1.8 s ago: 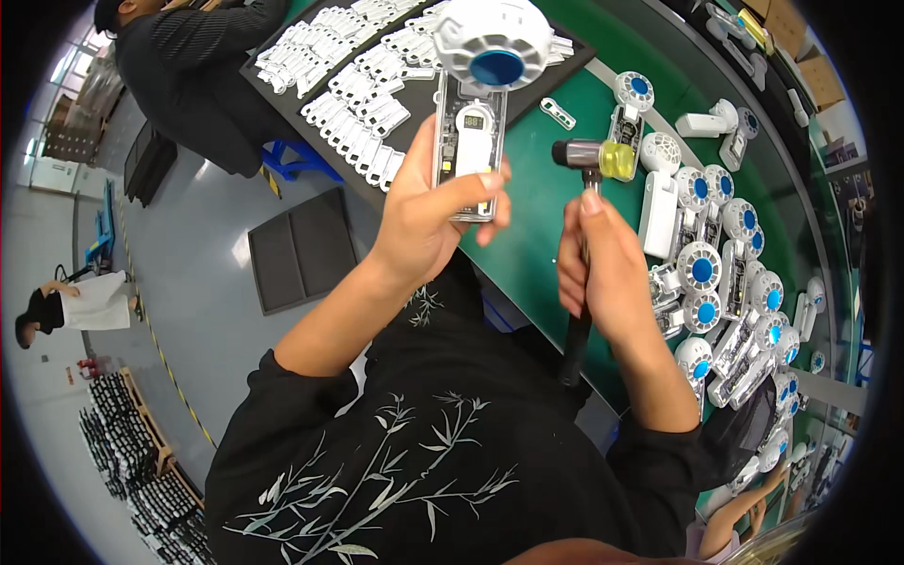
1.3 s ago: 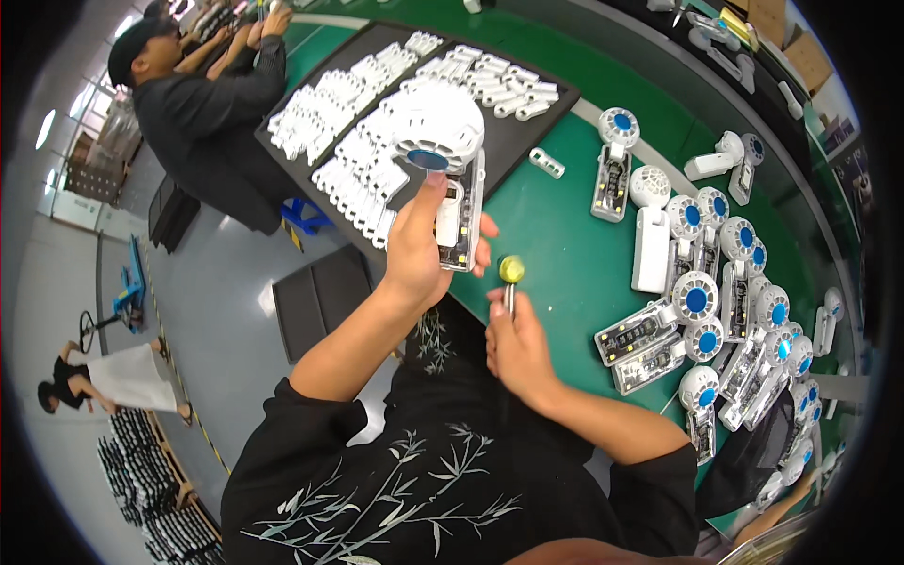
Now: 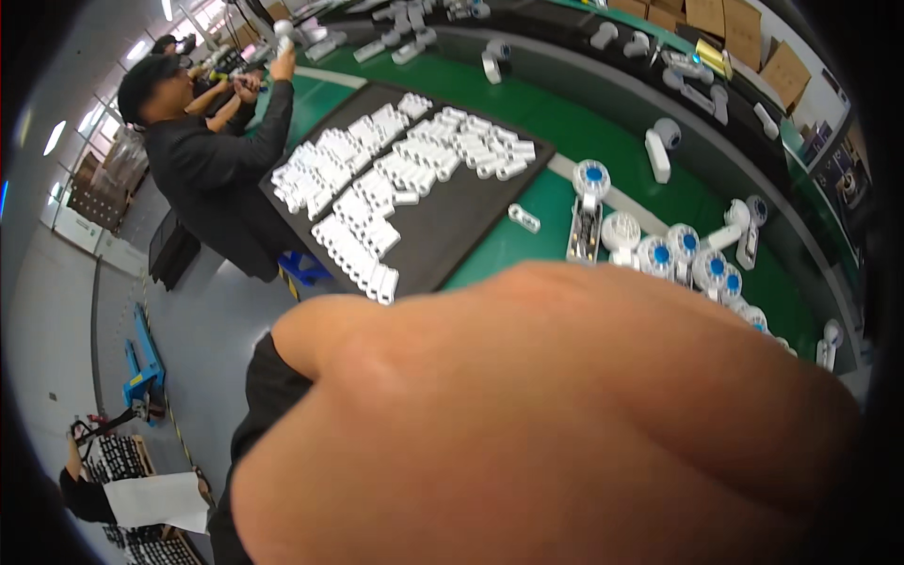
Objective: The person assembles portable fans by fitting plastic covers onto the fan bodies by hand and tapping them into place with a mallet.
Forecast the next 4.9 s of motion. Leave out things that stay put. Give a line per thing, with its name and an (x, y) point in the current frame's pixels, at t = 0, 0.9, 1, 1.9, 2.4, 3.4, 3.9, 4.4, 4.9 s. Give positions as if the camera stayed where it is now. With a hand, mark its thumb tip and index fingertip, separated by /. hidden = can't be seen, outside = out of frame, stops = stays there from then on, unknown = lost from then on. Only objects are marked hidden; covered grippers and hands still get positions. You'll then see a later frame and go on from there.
mallet with yellow and black head: hidden (496, 312) (448, 271) (413, 198) (686, 189) (647, 242) (650, 244) (642, 233) (658, 231)
white portable fan with blue hub: (588, 209) (581, 189) (576, 175) (567, 175) (565, 167) (586, 212) (599, 245) (581, 224) (556, 200)
white plastic cover: hidden hidden hidden (413, 264) (641, 208) (626, 258) (623, 275) (624, 263) (630, 263)
left hand: (559, 290)/(596, 256) (598, 236)/(583, 222) (596, 227)/(579, 208) (593, 219)/(578, 204) (591, 214)/(574, 192) (583, 274)/(589, 265) (585, 292)/(595, 286) (579, 279)/(587, 278) (563, 263)/(565, 236)
right hand: (480, 363)/(473, 355) (463, 358)/(491, 398) (435, 318)/(466, 344) (418, 241)/(427, 232) (671, 214)/(651, 203) (645, 239)/(611, 257) (635, 249)/(604, 270) (637, 247)/(606, 251) (649, 247)/(620, 236)

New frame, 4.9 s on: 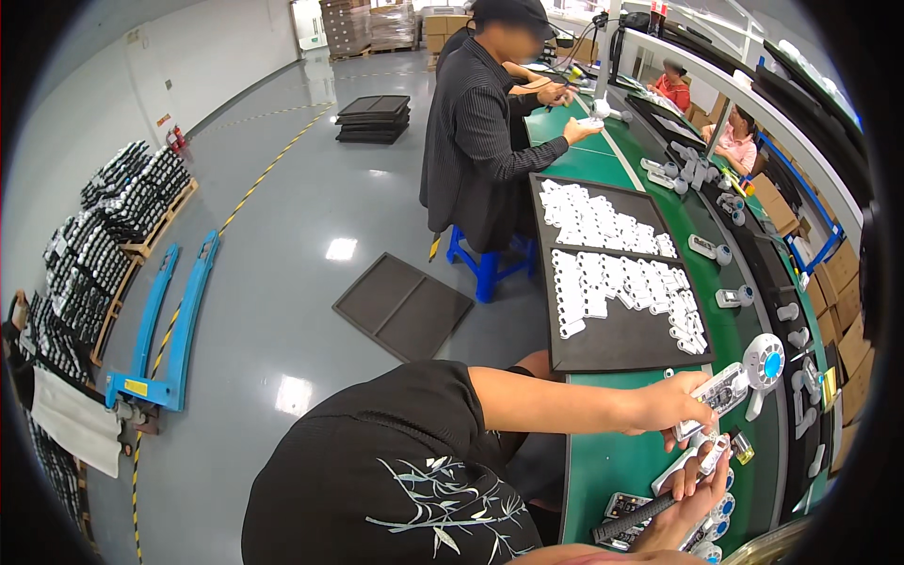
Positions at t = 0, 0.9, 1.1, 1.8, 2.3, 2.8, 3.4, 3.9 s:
mallet with yellow and black head: (740, 448) (757, 471) (753, 472) (742, 474) (722, 446) (681, 444) (692, 482) (659, 427)
white portable fan with blue hub: (732, 386) (739, 406) (737, 411) (736, 426) (703, 388) (701, 399) (688, 378) (684, 373)
white plastic cover: (713, 453) (710, 450) (707, 450) (696, 425) (685, 403) (685, 409) (671, 394) (667, 384)
left hand: (713, 417)/(714, 407) (690, 458)/(729, 381) (694, 456)/(728, 389) (690, 456)/(724, 402) (677, 428)/(697, 396) (661, 432)/(692, 391) (674, 368)/(687, 379) (666, 355)/(679, 374)
right hand: (729, 453)/(723, 435) (726, 448)/(728, 445) (725, 448)/(726, 446) (720, 453)/(722, 441) (713, 469)/(691, 468) (671, 463)/(670, 459) (639, 493)/(646, 484) (650, 457)/(644, 457)

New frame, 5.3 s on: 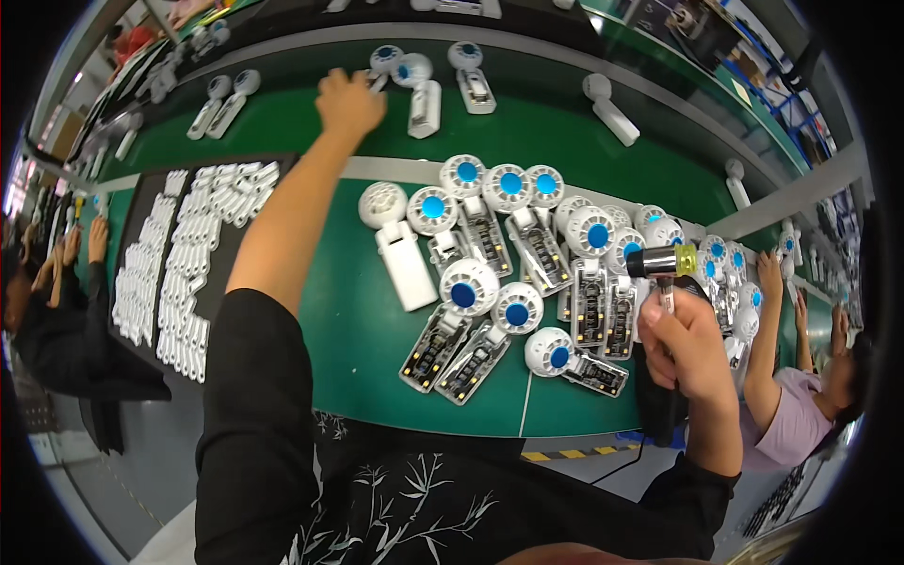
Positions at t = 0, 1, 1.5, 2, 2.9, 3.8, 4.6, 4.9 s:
mallet with yellow and black head: (661, 261) (632, 243) (481, 335) (315, 348) (201, 312) (329, 262) (346, 300) (384, 314)
white portable fan with blue hub: (420, 96) (264, 87) (322, 125) (272, 293) (209, 446) (282, 321) (285, 308) (297, 306)
white portable fan with blue hub: (472, 78) (285, 99) (333, 166) (333, 190) stops
white plastic cover: hidden hidden hidden hidden (221, 324) (368, 344) (344, 374) (346, 367)
left hand: (380, 95)/(361, 77) (286, 112)/(263, 114) (331, 151)/(320, 174) (272, 354)/(277, 338) (220, 458)/(217, 450) (305, 390)/(290, 332) (340, 403)/(279, 318) (365, 402)/(268, 324)
right hand: (648, 301)/(639, 320) (609, 283)/(619, 325) (469, 382)/(489, 412) (312, 381)/(351, 417) (224, 324)/(227, 310) (343, 320)/(335, 319) (330, 360)/(307, 317) (326, 372)/(319, 313)

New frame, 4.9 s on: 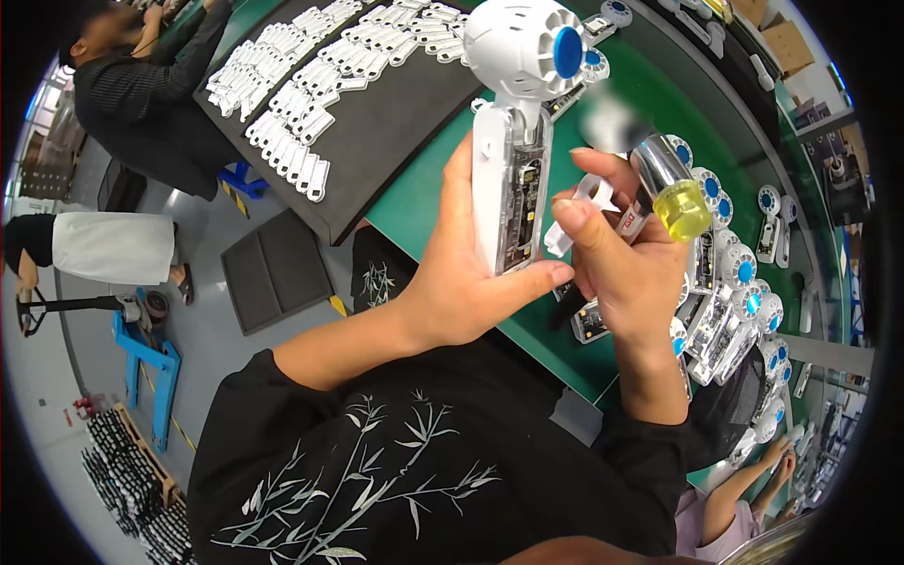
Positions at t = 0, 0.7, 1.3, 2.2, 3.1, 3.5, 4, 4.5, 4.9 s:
mallet with yellow and black head: (667, 186) (578, 202) (551, 180) (477, 177) (423, 232) (432, 230) (443, 226) (480, 240) (490, 222)
white portable fan with blue hub: (514, 141) (495, 127) (413, 120) (383, 128) hidden hidden hidden hidden hidden
white portable fan with blue hub: (581, 81) (581, 81) (581, 81) (581, 81) (581, 81) (581, 81) (581, 81) (567, 82) (256, 52)
white plastic cover: (578, 215) (504, 195) (414, 168) (376, 161) hidden hidden hidden hidden hidden
left hand: (557, 265)/(494, 130) (519, 222)/(478, 125) (429, 202)/(418, 122) (380, 178)/(379, 131) (614, 22)/(615, 19) outside outside (569, 111)/(543, 95) (292, 75)/(289, 66)
right hand: (564, 204)/(575, 151) (515, 210)/(530, 176) (559, 209)/(539, 230) (466, 201)/(466, 249) (424, 257)/(423, 260) (418, 268)/(417, 259) (430, 256)/(433, 266) (445, 256)/(461, 291) (445, 232)/(448, 275)

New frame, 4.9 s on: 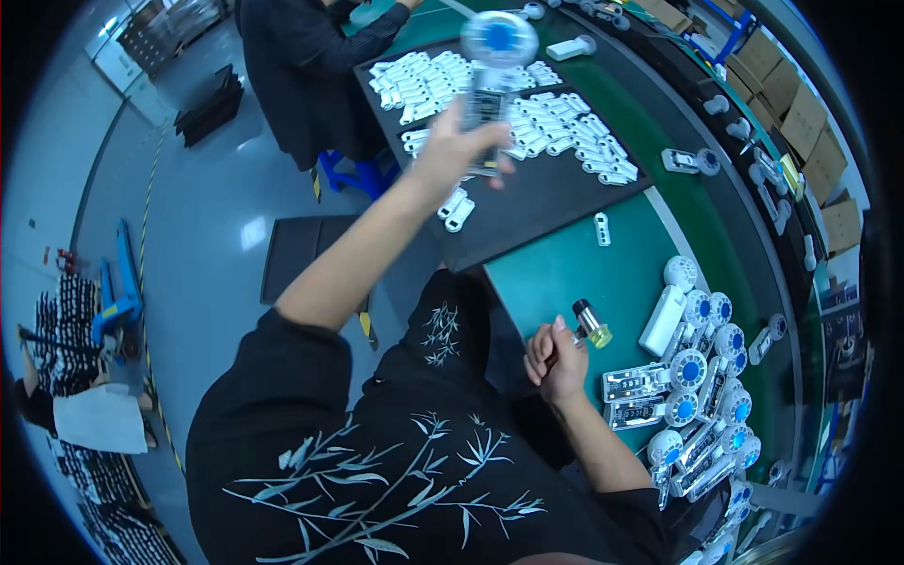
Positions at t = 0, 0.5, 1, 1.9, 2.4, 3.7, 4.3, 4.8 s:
mallet with yellow and black head: (592, 323) (492, 174) (479, 175) (621, 271) (637, 293) (686, 326) (672, 353) (719, 437)
white portable fan with blue hub: (492, 92) (349, 211) (356, 219) (556, 270) (576, 285) (622, 259) (612, 247) (610, 247)
white plastic cover: (460, 215) (460, 220) (462, 223) (573, 293) (591, 325) (642, 319) (615, 280) (608, 282)
left hand: (514, 134)/(501, 119) (367, 235)/(359, 221) (375, 246)/(369, 229) (537, 323)/(561, 287) (550, 331)/(574, 304) (606, 345)/(609, 255) (591, 314)/(603, 265) (588, 314)/(605, 262)
right hand: (556, 317)/(541, 351) (479, 208)/(491, 205) (479, 210)/(489, 210) (577, 289)/(577, 291) (599, 310)/(589, 313) (621, 320)/(640, 299) (640, 361)/(634, 340) (669, 384)/(639, 392)

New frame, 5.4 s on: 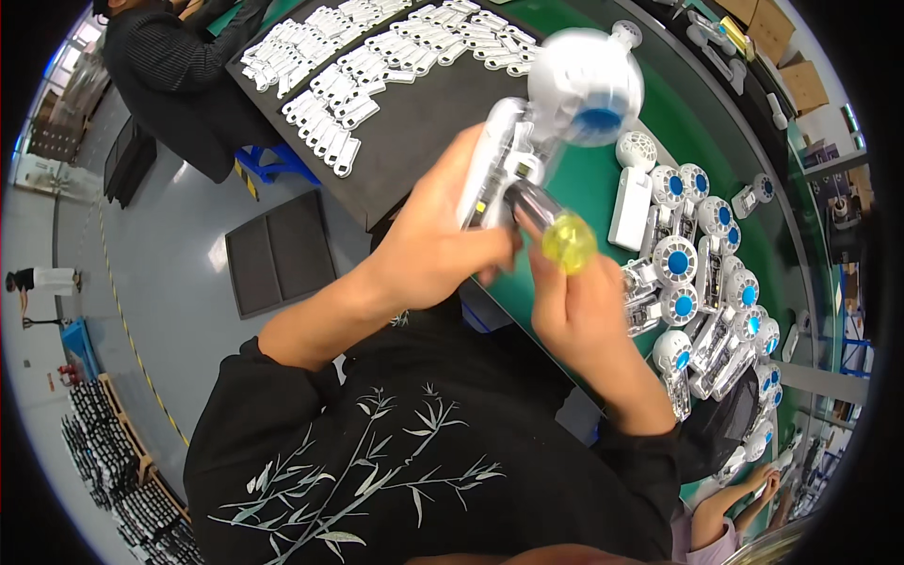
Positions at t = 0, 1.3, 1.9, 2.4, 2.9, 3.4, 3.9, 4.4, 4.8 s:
mallet with yellow and black head: (551, 223) (599, 187) (526, 237) (500, 259) (509, 248) (518, 248) (537, 232) (577, 127) (577, 127)
white portable fan with blue hub: (537, 144) (467, 164) (512, 148) hidden hidden hidden hidden hidden hidden
white portable fan with blue hub: (623, 35) (623, 35) (623, 35) (623, 35) outside (570, 8) stops
white portable fan with blue hub: (753, 194) (753, 194) (753, 194) (753, 194) (753, 194) (753, 194) (662, 9) (199, 148) (231, 195)
white plastic cover: (511, 181) (465, 198) (497, 166) hidden hidden hidden hidden hidden hidden
left hand: (513, 236)/(518, 137) (450, 164)/(484, 165) (509, 148)/(518, 159) outside (549, 6)/outside (606, 36)/(584, 21) (622, 46)/(608, 55) (251, 151)/(262, 146) (262, 218)/(261, 204)
right hand: (546, 247)/(542, 260) (590, 208)/(584, 237) (506, 283)/(508, 252) (484, 313)/(485, 292) (488, 308)/(487, 280) (493, 303)/(492, 279) (510, 290)/(511, 257) (480, 174)/(487, 143) (361, 179)/(369, 162)

